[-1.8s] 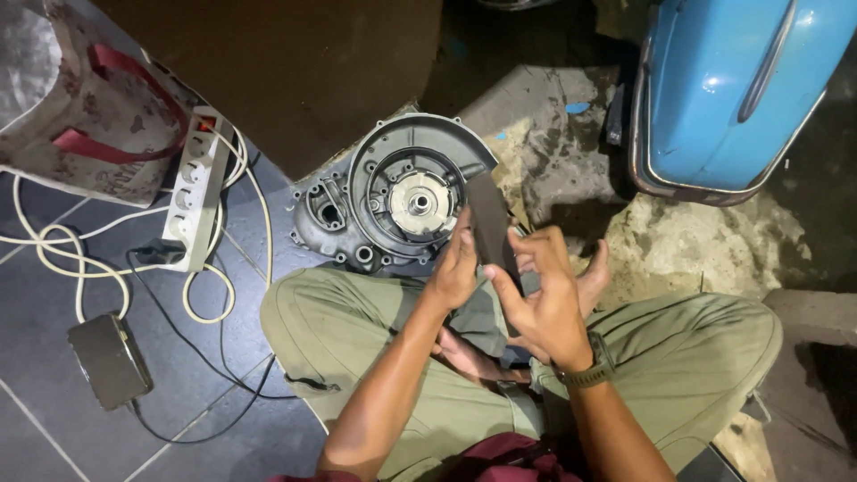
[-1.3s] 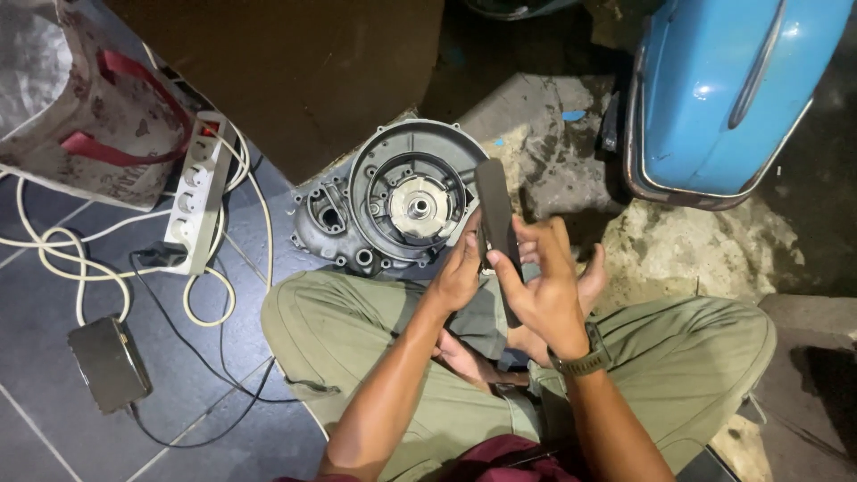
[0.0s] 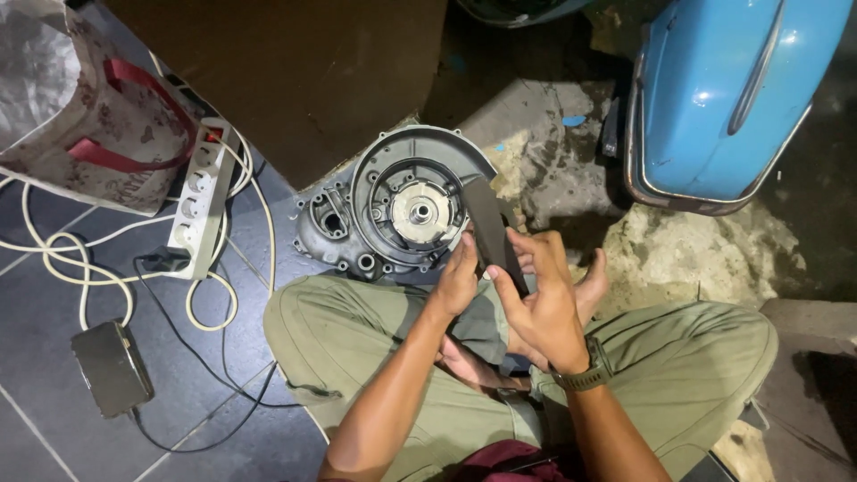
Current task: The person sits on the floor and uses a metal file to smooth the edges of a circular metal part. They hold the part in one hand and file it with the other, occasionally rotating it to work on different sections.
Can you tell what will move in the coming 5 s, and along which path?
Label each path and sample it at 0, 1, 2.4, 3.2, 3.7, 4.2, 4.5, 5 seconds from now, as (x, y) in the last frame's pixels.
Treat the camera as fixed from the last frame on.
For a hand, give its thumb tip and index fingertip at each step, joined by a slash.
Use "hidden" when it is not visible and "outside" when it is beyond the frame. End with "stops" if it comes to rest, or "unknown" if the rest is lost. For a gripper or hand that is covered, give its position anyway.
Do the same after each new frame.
flat metal file: (493, 244) (502, 262) (503, 263) (506, 260) (508, 259) (499, 264) stops
left hand: (461, 238)/(481, 216) (470, 246)/(466, 190) (473, 253)/(455, 194) (453, 248)/(443, 195) (454, 244)/(445, 194) (458, 246)/(451, 194) stops
right hand: (494, 270)/(508, 229) (496, 281)/(513, 246) (496, 282)/(512, 246) (499, 278)/(518, 244) (503, 283)/(516, 246) (494, 290)/(505, 250) (501, 283)/(514, 250) (490, 290)/(509, 247)

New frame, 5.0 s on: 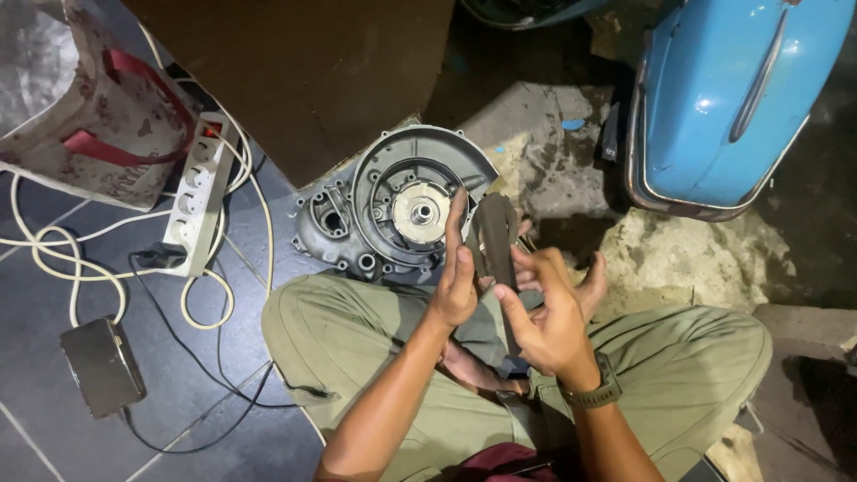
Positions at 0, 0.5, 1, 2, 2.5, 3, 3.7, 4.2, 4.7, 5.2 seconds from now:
left hand: (462, 248)/(458, 192) (459, 248)/(453, 193) (441, 248)/(458, 191) (430, 248)/(456, 197) (434, 247)/(463, 197) (434, 248)/(466, 198) (420, 240)/(452, 190) stops
right hand: (492, 292)/(511, 249) (505, 277)/(522, 239) (485, 292)/(499, 249) (491, 288)/(508, 244) (487, 295)/(499, 256) (485, 298)/(497, 260) (505, 281)/(502, 248) (512, 276)/(511, 241) (498, 292)/(494, 258) (509, 277)/(517, 241)

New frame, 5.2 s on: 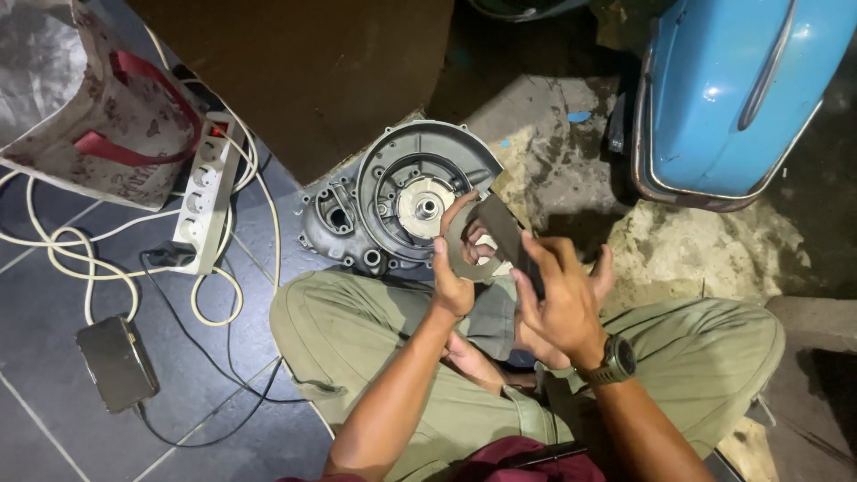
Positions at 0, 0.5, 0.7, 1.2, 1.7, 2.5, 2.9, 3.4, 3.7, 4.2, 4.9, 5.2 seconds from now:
flat metal file: (517, 249) (515, 258) (514, 261) (518, 245) (512, 259) (512, 258) (511, 258) (517, 273) (558, 285) (573, 288) (556, 282) (548, 292)
flat metal ring: (479, 241) (480, 242) (479, 241) (481, 241) (477, 241) (480, 239) (479, 238) (482, 249) (516, 256) (512, 266) (496, 257) (499, 259)
left hand: (434, 239)/(467, 195) (437, 239)/(467, 187) (435, 240)/(468, 192) (438, 242)/(470, 194) (436, 243)/(468, 193) (441, 244)/(467, 191) (440, 243)/(464, 190) (443, 254)/(462, 205) (481, 261)/(499, 219) (479, 270)/(524, 254) (459, 252)/(501, 247) (460, 251)/(504, 243)
right hand: (517, 273)/(525, 236) (507, 284)/(520, 247) (505, 286)/(518, 248) (510, 274)/(528, 242) (502, 284)/(520, 250) (499, 282)/(520, 245) (495, 283)/(518, 244) (500, 290)/(518, 254) (550, 303)/(564, 269) (566, 301)/(578, 272) (546, 297)/(564, 268) (540, 305)/(556, 278)

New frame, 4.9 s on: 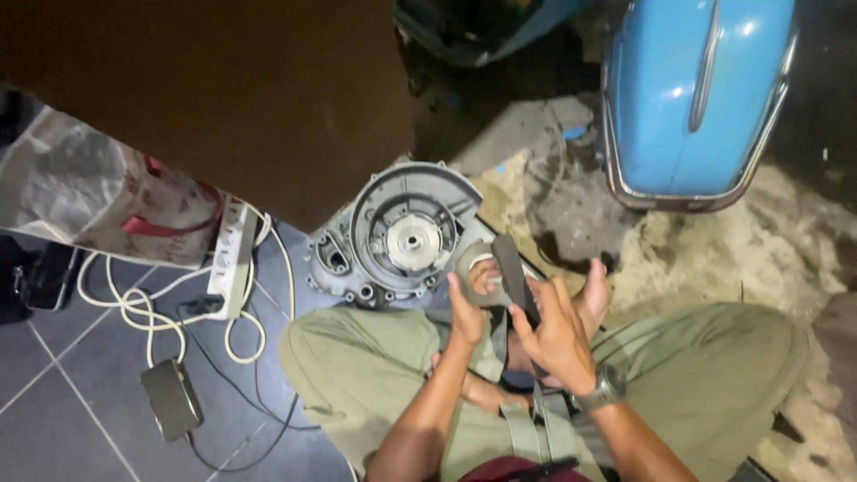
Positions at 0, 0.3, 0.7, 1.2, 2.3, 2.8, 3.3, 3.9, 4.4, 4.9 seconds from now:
flat metal ring: (485, 274) (484, 276) (483, 277) (489, 277) (488, 273) (488, 273) (490, 277) (498, 280) (499, 280) (506, 285)
left hand: (448, 274)/(491, 264) (444, 274)/(488, 260) (445, 274)/(487, 261) (454, 274)/(479, 253) (453, 271)/(474, 244) (454, 274)/(474, 246) (459, 274)/(474, 246) (468, 277)/(490, 250) (468, 277)/(493, 253) (481, 280)/(505, 260)
right hand: (514, 307)/(527, 278) (511, 315)/(524, 288) (510, 312)/(525, 287) (510, 300)/(525, 271) (511, 298)/(527, 268) (514, 300)/(533, 272) (515, 304)/(532, 278) (513, 291)/(533, 269) stops

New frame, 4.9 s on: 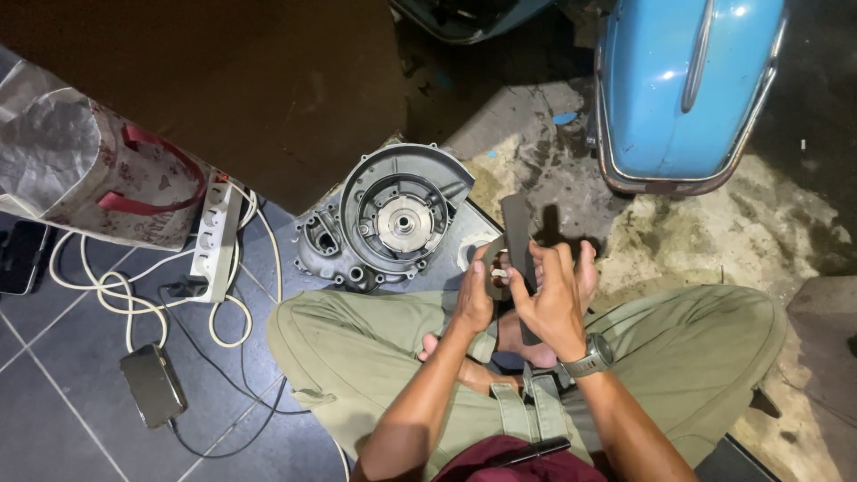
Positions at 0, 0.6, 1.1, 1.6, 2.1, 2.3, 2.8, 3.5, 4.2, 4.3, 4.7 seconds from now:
left hand: (476, 262)/(501, 243) (472, 261)/(494, 241) (473, 260)/(493, 234) (469, 258)/(491, 240) (469, 258)/(496, 246) (462, 257)/(492, 243) (474, 257)/(501, 249) (472, 253)/(495, 255) (472, 251)/(503, 274) (467, 251)/(498, 271) (468, 250)/(498, 268)
right hand: (508, 271)/(529, 251) (512, 274)/(530, 251) (515, 273)/(529, 243) (524, 271)/(531, 243) (524, 267)/(528, 240) (528, 269)/(532, 241) stops

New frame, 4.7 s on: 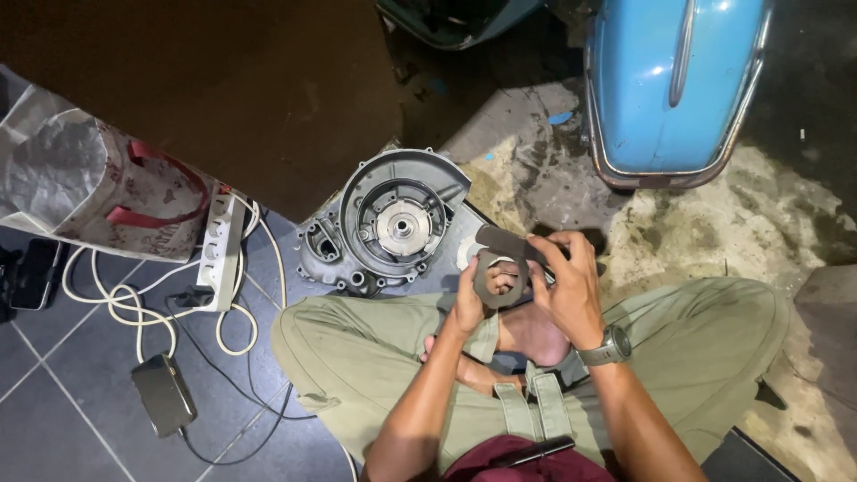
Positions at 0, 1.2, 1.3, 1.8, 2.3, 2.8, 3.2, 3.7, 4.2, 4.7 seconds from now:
left hand: (469, 251)/(500, 268) (476, 261)/(521, 273) (475, 262)/(516, 270) (465, 258)/(514, 265) (475, 261)/(516, 274) (466, 256)/(517, 266) (471, 256)/(506, 256) (475, 257)/(508, 263) (460, 248)/(509, 256) (481, 242)/(517, 263)

